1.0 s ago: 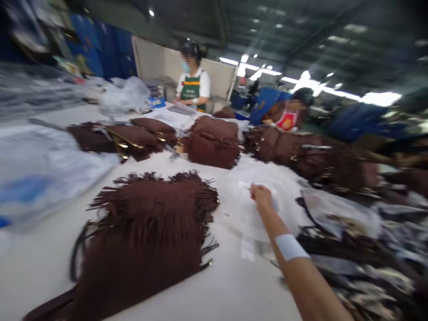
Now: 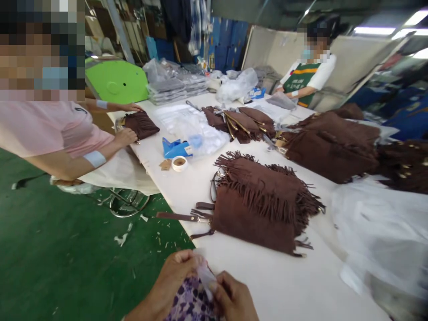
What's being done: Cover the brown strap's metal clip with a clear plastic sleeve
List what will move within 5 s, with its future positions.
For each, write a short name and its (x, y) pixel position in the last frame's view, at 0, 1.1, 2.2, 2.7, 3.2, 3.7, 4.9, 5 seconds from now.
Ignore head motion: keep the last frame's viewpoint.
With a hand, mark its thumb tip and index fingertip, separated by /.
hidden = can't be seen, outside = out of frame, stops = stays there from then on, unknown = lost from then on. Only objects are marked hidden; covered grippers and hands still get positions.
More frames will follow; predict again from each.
brown fringed suede bag: (255, 214) (255, 214) (255, 214) (255, 214) (255, 214) (255, 214) (237, 235) (237, 236)
short clear plastic sleeve: (206, 276) (173, 257) (185, 246) (187, 245) (192, 241) hidden (186, 273) (185, 275)
left hand: (202, 256)/(203, 263) (180, 243)/(180, 246) (186, 242)/(188, 249) (188, 242)/(188, 251) (190, 239)/(191, 252) (188, 257)/(188, 262) (193, 253)/(194, 257) (194, 253)/(194, 258)
right hand: (215, 277)/(216, 289) (199, 234)/(192, 230) (198, 239)/(193, 242) (196, 239)/(193, 242) (199, 240)/(194, 236) (212, 246)/(209, 241) (199, 270)/(199, 262) (198, 270)/(199, 260)

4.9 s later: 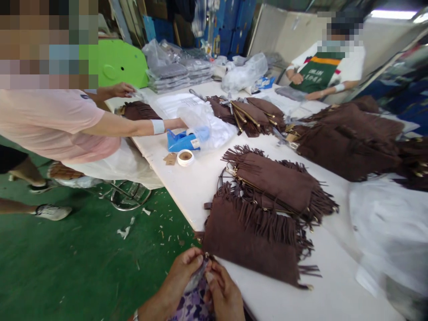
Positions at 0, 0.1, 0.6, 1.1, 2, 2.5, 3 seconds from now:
short clear plastic sleeve: (197, 277) (196, 280) (192, 286) (198, 279) (198, 286) stops
left hand: (204, 257)/(205, 261) (205, 257)/(205, 262) (206, 250)/(207, 258) (209, 250)/(205, 256) (209, 255)/(206, 264) (170, 173)/(175, 175) (205, 250)/(201, 256)
right hand: (211, 275)/(210, 264) (209, 275)/(209, 262) (205, 272)/(203, 286) (210, 269)/(205, 276) (214, 267)/(211, 262) unknown

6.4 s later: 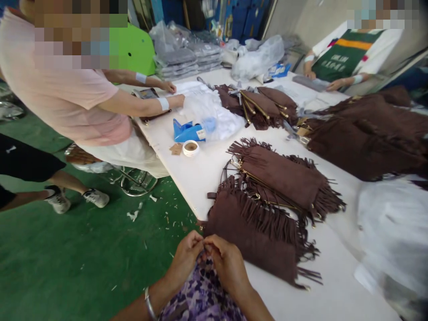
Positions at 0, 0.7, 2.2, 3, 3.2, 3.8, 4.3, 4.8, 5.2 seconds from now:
short clear plastic sleeve: (204, 253) hidden (202, 268) (200, 266) (200, 266) (197, 269) stops
left hand: (207, 241)/(206, 246) (206, 242)/(204, 248) (205, 245)/(206, 250) (207, 245)/(206, 250) (208, 246)/(206, 251) (207, 250)/(204, 251) stops
right hand: (211, 246)/(203, 250) (214, 244)/(207, 241) (214, 252)/(212, 255) (212, 252)/(208, 256) (212, 251)/(209, 256) (207, 251)/(208, 255) (207, 250)/(206, 257) (209, 254)/(205, 259) (206, 254)/(204, 255)

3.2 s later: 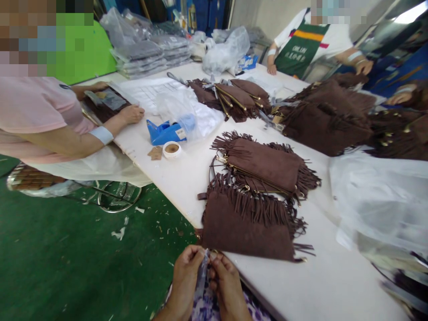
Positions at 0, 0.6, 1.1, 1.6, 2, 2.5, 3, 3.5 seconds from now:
short clear plastic sleeve: (202, 273) (199, 277) (198, 280) (202, 278) (201, 280) (200, 284) (209, 275) (214, 278)
left hand: (207, 250)/(206, 255) (206, 255)/(203, 256) (205, 255)/(202, 257) (205, 253)/(205, 258) (205, 255)/(204, 258) (205, 257)/(204, 259) (203, 256)/(204, 254) (209, 263)/(211, 260)
right hand: (212, 254)/(209, 259) (206, 254)/(208, 257) (206, 254)/(206, 260) (209, 258)/(206, 264) (206, 259)/(204, 260) (208, 265)/(206, 262) (210, 267)/(208, 261) (221, 277)/(216, 260)

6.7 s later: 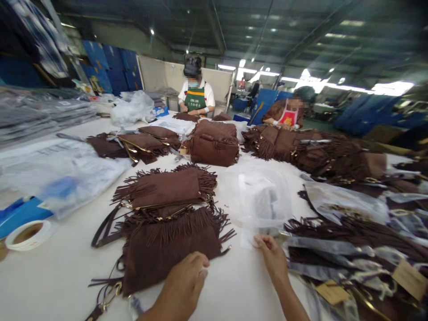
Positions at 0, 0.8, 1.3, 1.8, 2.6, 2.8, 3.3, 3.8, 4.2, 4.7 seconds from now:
brown strap with metal clip: (100, 308) (100, 308) (100, 308) (100, 308) (100, 308) (100, 308) outside outside outside outside
long clear plastic sleeve: (257, 239) (252, 259) (203, 303) outside outside outside outside outside outside outside
left hand: (206, 270)/(213, 270) (253, 241)/(254, 230) unknown

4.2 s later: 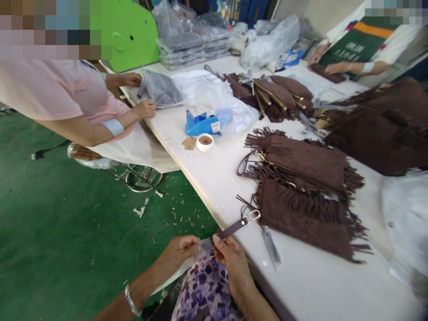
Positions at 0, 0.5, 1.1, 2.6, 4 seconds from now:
brown strap with metal clip: (233, 229) (225, 237) (223, 253) (231, 266) (219, 274)
long clear plastic sleeve: (184, 264) (197, 256) (212, 264) (229, 279) (215, 290)
left hand: (203, 247)/(204, 252) (206, 250)/(201, 257) (233, 247)/(230, 256) (261, 242)/(253, 255) (251, 251)/(251, 259)
right hand: (217, 237)/(216, 241) (236, 247)/(232, 241) (252, 244)/(243, 235) (267, 257)/(255, 240) (246, 262)/(243, 259)

